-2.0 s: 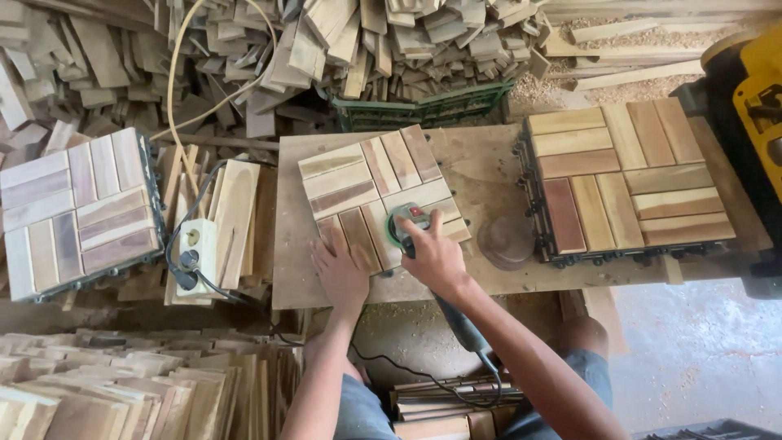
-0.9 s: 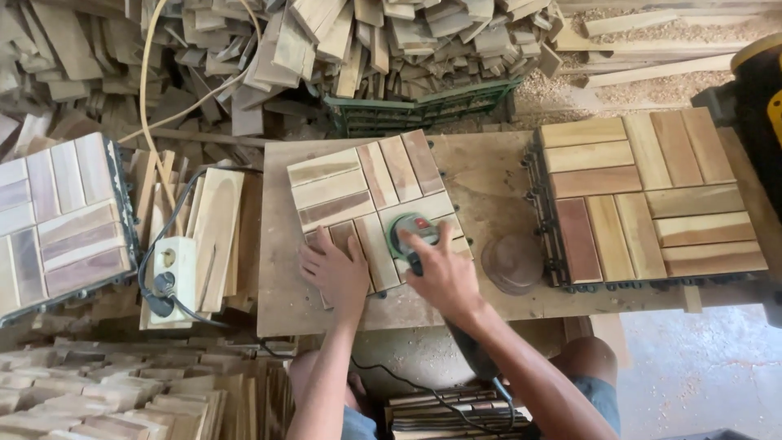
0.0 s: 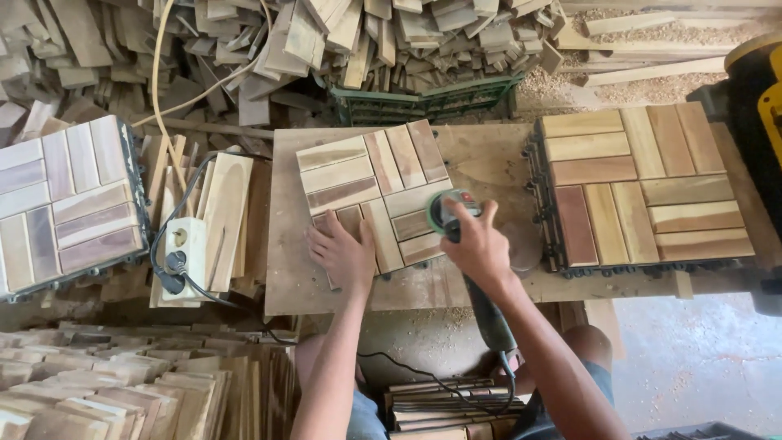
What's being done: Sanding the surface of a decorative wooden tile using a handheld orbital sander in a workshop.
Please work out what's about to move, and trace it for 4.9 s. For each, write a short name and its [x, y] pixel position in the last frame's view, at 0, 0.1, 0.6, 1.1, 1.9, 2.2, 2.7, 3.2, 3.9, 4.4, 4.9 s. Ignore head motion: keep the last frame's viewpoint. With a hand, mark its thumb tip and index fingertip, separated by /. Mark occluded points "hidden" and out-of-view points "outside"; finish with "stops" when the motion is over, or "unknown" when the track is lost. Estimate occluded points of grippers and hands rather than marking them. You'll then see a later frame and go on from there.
grey-green corded sander: [478, 271] [485, 266] [451, 275] [443, 270] [440, 258] [436, 256] [452, 250] [449, 245] [423, 261] [471, 246] [422, 272]
left hand: [364, 222]/[328, 213] [364, 221]/[327, 212] [364, 219]/[327, 212] [358, 219]/[326, 212] [347, 222]/[326, 212] stops
right hand: [450, 244]/[450, 206] [461, 235]/[466, 198] [419, 250]/[415, 211] [413, 248]/[408, 209] [412, 235]/[411, 197] [406, 232]/[403, 194] [425, 224]/[428, 188] [423, 220]/[422, 183] [391, 239]/[386, 202] [448, 220]/[450, 181] [391, 250]/[387, 210]

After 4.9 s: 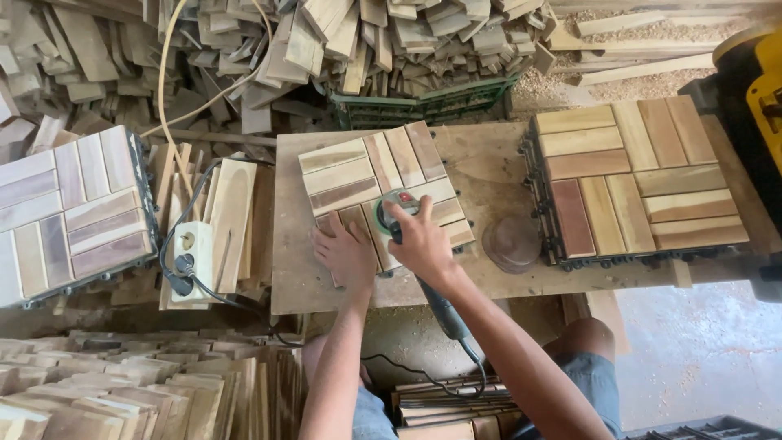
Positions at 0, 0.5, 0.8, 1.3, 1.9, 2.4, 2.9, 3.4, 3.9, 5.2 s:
grey-green corded sander: [424, 266] [459, 254] [462, 251] [438, 261] [455, 261] [455, 262] [450, 271] [472, 265] [433, 283] [464, 268]
right hand: [392, 246]/[387, 207] [430, 229]/[429, 192] [435, 224]/[438, 188] [407, 239]/[402, 201] [426, 235]/[425, 198] [426, 238]/[423, 201] [420, 246]/[416, 208] [446, 239]/[446, 201] [399, 263]/[391, 223] [432, 245]/[430, 207]

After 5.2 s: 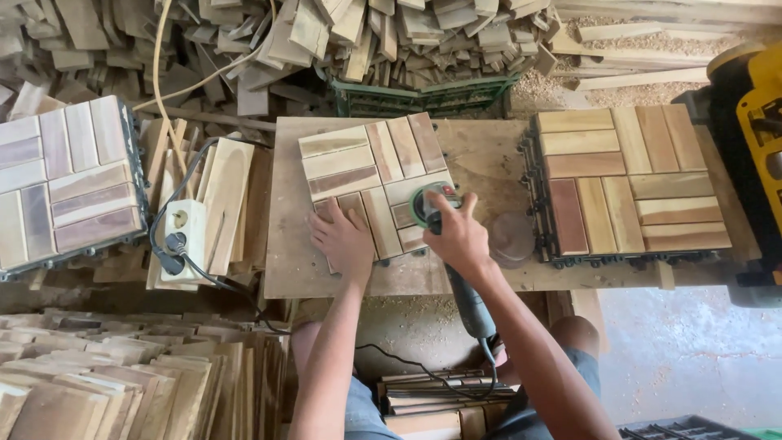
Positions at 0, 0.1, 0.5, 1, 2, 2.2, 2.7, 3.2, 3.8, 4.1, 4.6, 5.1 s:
grey-green corded sander: [459, 262] [466, 261] [434, 279] [464, 273] [488, 268] [495, 268] [470, 300] [479, 295] [446, 288] [473, 268] [438, 262] [480, 239]
right hand: [429, 237]/[430, 199] [438, 234]/[443, 195] [400, 259]/[393, 218] [433, 245]/[436, 207] [460, 240]/[471, 203] [471, 238]/[480, 201] [442, 272]/[443, 234] [450, 268]/[453, 231] [413, 268]/[406, 229] [443, 241]/[444, 207] [408, 243]/[404, 207] [459, 213]/[464, 176]

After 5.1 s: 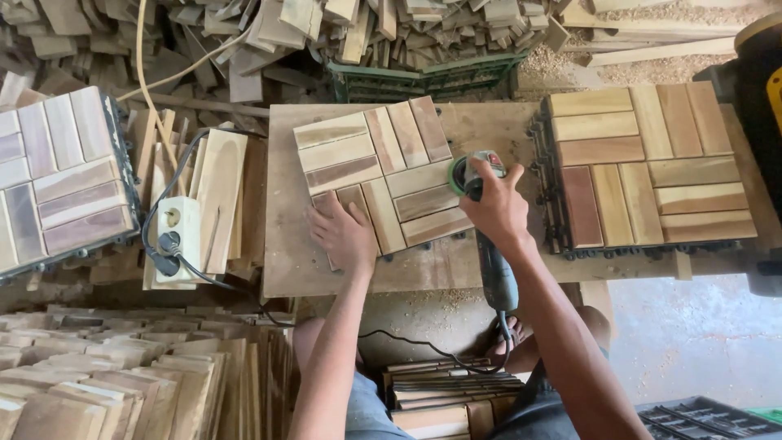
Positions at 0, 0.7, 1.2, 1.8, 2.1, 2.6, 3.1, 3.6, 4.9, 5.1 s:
grey-green corded sander: [490, 231] [482, 226] [430, 236] [515, 218] [528, 224] [523, 266] [523, 300] [520, 314] [496, 286] [456, 304]
square wooden slat tile: [384, 176] [386, 177] [385, 176] [385, 176] [385, 173] [385, 236] [384, 223] [385, 210] [390, 189] [391, 190]
left hand: [350, 204]/[328, 192] [352, 206]/[329, 193] [351, 206]/[328, 191] [367, 203]/[328, 191] [360, 201]/[331, 172] [344, 227]/[354, 187] [410, 279]/[391, 239] [409, 296]/[390, 231] [381, 236]/[340, 214] [378, 239]/[340, 214]
right hand: [467, 204]/[472, 164] [455, 199]/[460, 162] [399, 215]/[392, 176] [490, 190]/[496, 155] [502, 199]/[509, 161] [484, 243]/[487, 200] [481, 277]/[483, 231] [476, 285]/[479, 238] [466, 255]/[468, 217] [423, 281]/[416, 242]

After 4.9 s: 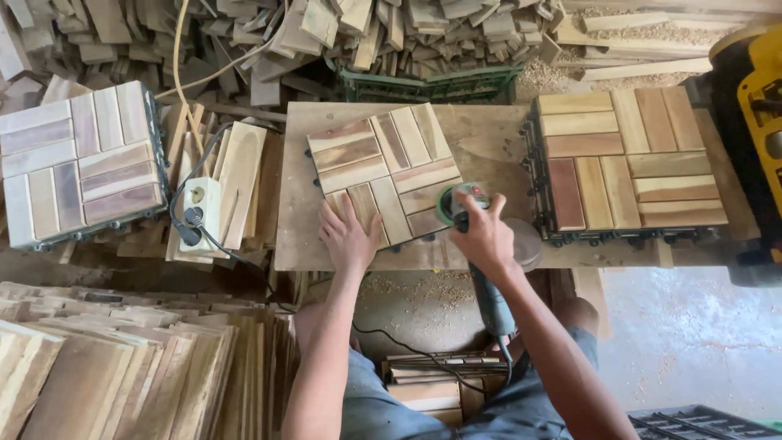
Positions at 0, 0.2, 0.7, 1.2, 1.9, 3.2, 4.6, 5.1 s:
grey-green corded sander: [484, 262] [446, 276] [497, 263] [458, 272] [493, 261] [466, 269] [450, 252] [489, 236]
left hand: [381, 216]/[344, 196] [378, 219]/[344, 197] [373, 227]/[346, 202] stops
right hand: [457, 234]/[459, 200] [417, 255]/[412, 219] [472, 235]/[472, 199] [428, 251]/[426, 211] [467, 235]/[473, 198] [439, 246]/[438, 209] [419, 231]/[416, 193] [465, 213]/[471, 176]

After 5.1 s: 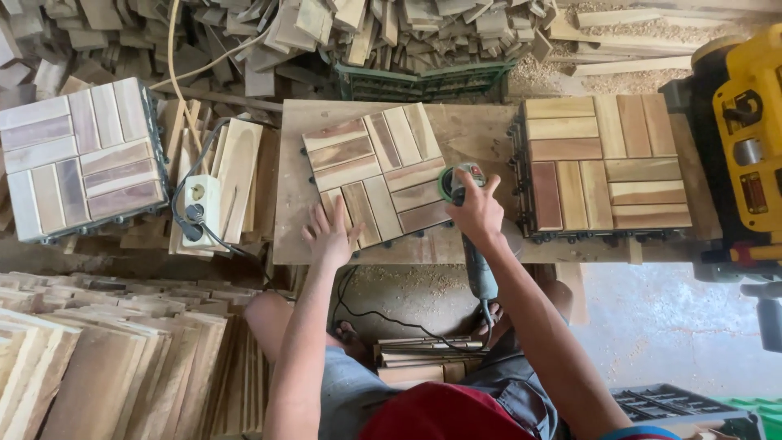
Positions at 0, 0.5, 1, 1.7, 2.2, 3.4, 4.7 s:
grey-green corded sander: [473, 232] [450, 238] [444, 238] [440, 239] [453, 239] [473, 231] [456, 236]
right hand: [452, 210]/[458, 175] [425, 217]/[426, 183] [420, 216]/[420, 182] [416, 218]/[417, 184] [428, 217]/[429, 183] [450, 210]/[453, 176] [432, 214]/[434, 181]

